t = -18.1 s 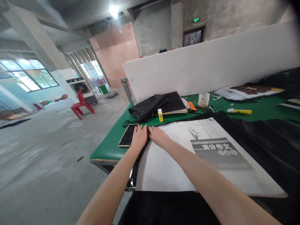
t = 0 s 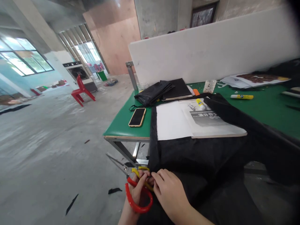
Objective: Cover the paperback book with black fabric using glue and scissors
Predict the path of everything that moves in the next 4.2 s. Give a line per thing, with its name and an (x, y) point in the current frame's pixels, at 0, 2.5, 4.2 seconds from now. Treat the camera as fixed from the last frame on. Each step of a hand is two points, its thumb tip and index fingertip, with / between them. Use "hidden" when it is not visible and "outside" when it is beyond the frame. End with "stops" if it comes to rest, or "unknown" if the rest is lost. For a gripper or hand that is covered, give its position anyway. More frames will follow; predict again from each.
red and yellow scissors: hidden (116, 184) (113, 168)
right hand: (158, 182)/(152, 178) (159, 187)/(159, 195) (159, 186)/(160, 195)

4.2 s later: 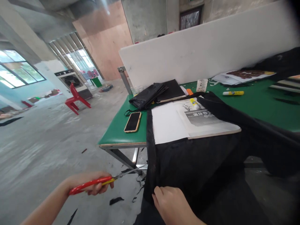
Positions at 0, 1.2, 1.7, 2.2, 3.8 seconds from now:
red and yellow scissors: (109, 180) (127, 162) (128, 162) (128, 163) hidden
left hand: (102, 187)/(110, 183) (122, 160)/(124, 162) (121, 165)/(125, 167) (117, 180)/(126, 171) unknown
right hand: (158, 194)/(160, 203) (157, 196)/(158, 204) (158, 197)/(158, 204) (161, 198)/(158, 205) (162, 202)/(158, 206)

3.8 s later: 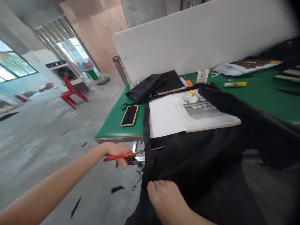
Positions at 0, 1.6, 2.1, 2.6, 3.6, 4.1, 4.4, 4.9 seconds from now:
red and yellow scissors: hidden hidden (142, 152) (145, 153) (153, 151) (153, 153) (152, 152) (156, 151)
right hand: (159, 195)/(154, 199) (158, 197)/(153, 203) (153, 196)/(153, 204) (156, 197)/(152, 203) (149, 197)/(150, 203) (148, 197)/(150, 202) stops

